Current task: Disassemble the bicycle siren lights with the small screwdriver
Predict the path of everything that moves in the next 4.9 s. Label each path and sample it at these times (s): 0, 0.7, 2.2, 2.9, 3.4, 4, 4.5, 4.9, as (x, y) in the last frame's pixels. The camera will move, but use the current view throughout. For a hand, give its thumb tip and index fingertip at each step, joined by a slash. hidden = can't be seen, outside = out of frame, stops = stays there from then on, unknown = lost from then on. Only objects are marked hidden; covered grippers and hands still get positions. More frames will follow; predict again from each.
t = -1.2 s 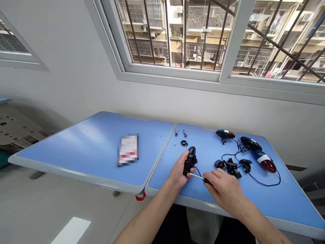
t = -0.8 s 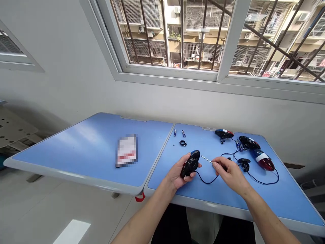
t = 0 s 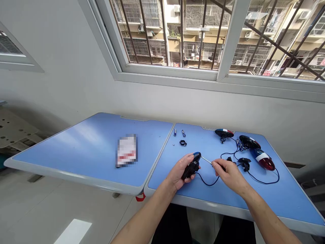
black and blue bicycle siren light: (191, 165) (191, 165) (186, 161) (184, 156) (185, 156) (188, 156) stops
small black-handled screwdriver: (213, 164) (210, 162) (228, 160) (219, 177) (217, 176) (217, 176) (217, 179) (215, 174)
left hand: (194, 155)/(197, 156) (193, 155)/(195, 156) (186, 150)/(189, 155) (183, 147)/(188, 150) (185, 148)/(190, 149) (189, 149)/(190, 150) (189, 145)/(189, 143) (190, 151)/(191, 145)
right hand: (212, 162)/(212, 171) (211, 163)/(210, 162) (225, 161)/(224, 162) (221, 180)/(218, 175) (218, 179)/(216, 174) (217, 179)/(216, 174) (218, 180)/(214, 177) (218, 177)/(214, 173)

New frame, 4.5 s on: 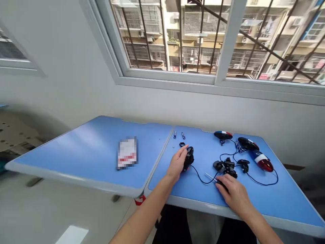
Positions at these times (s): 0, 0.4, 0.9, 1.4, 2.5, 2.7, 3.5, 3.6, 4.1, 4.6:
black and blue bicycle siren light: (188, 158) (190, 159) (189, 159) (187, 159) (189, 161) (191, 163) (193, 163) stops
small black-handled screwdriver: (216, 180) (215, 176) (215, 175) (224, 179) (220, 165) (213, 163) stops
left hand: (188, 147)/(189, 145) (189, 153)/(190, 147) (189, 153)/(189, 147) (188, 152)/(188, 146) (188, 153)/(190, 148) (191, 155)/(192, 149) (194, 157)/(195, 150) stops
right hand: (217, 181)/(213, 178) (217, 179)/(214, 175) (217, 177)/(214, 175) (225, 180)/(221, 179) (220, 167)/(216, 168) (214, 165)/(209, 162) stops

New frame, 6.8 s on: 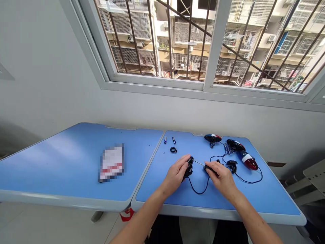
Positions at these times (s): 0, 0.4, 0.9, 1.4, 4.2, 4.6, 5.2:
black and blue bicycle siren light: (188, 168) (188, 169) (188, 168) (188, 168) (183, 167) (184, 166) (180, 163)
left hand: (187, 162)/(192, 156) (188, 164)/(192, 157) (188, 164)/(192, 156) (187, 164)/(192, 156) (186, 159)/(189, 155) (191, 158)/(190, 158) (187, 156)/(189, 156)
right hand: (208, 169)/(203, 163) (208, 168)/(203, 164) (209, 168)/(204, 161) (209, 167)/(204, 163) (203, 168)/(200, 167) (201, 167)/(195, 166) (202, 168)/(197, 162)

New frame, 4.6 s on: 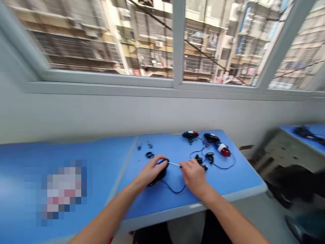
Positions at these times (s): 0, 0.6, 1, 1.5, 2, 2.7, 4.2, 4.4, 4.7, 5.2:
black and blue bicycle siren light: (160, 173) (157, 170) (160, 170) (157, 172) (158, 172) hidden (171, 160) stops
small black-handled screwdriver: (180, 166) (177, 167) (178, 168) (178, 168) (178, 166) (180, 164) (184, 160) stops
left hand: (167, 162)/(167, 162) (163, 160)/(167, 160) (165, 160)/(169, 154) (162, 159)/(169, 156) (163, 160)/(169, 156) (167, 160)/(171, 151) (173, 155)/(175, 148) (177, 154)/(178, 147) (176, 154)/(178, 148) (174, 155)/(176, 149)
right hand: (179, 169)/(173, 169) (181, 169)/(175, 165) (181, 170)/(175, 164) (181, 170)/(173, 164) (182, 169)/(174, 166) (183, 166)/(177, 160) (187, 164)/(183, 158) stops

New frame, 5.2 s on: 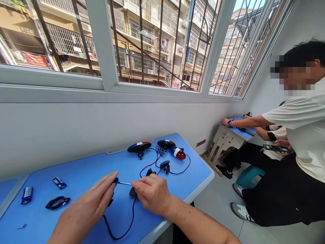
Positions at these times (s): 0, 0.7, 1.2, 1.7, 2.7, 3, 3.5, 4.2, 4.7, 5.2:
black and blue bicycle siren light: (112, 195) (99, 209) (97, 210) (94, 211) (89, 221) (93, 219) (98, 214) (96, 220) (98, 219) (102, 217)
small black-handled screwdriver: (132, 184) (130, 185) (130, 186) (132, 189) (125, 202) (125, 201) (127, 201) (131, 194) stops
left hand: (111, 187)/(117, 175) (105, 183)/(112, 180) (100, 185)/(112, 184) (95, 226)/(109, 190) (82, 239)/(97, 204) (85, 237)/(98, 198) (99, 225)/(105, 196) (93, 232)/(105, 202) (90, 234)/(106, 202) (92, 233)/(110, 202)
right hand: (136, 189)/(130, 185) (134, 191)/(128, 187) (133, 190)/(128, 187) (133, 190)/(124, 190) (129, 203)/(121, 200) (129, 203)/(121, 200) (131, 202)/(124, 199) (134, 196)/(129, 193) (133, 198)/(127, 194) (133, 193)/(128, 195)

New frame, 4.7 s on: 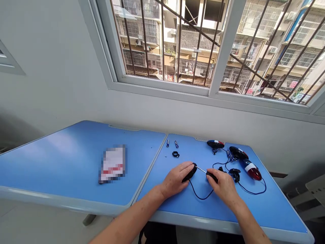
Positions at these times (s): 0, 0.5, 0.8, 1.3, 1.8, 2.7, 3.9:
small black-handled screwdriver: (207, 173) (209, 173) (208, 172) (208, 172) (212, 166) (211, 172) (209, 172)
right hand: (209, 176)/(205, 170) (211, 173)/(206, 172) (211, 174)/(207, 167) (209, 175)/(204, 169) (214, 170)/(209, 163) (212, 175)/(208, 170) (213, 176)/(207, 170)

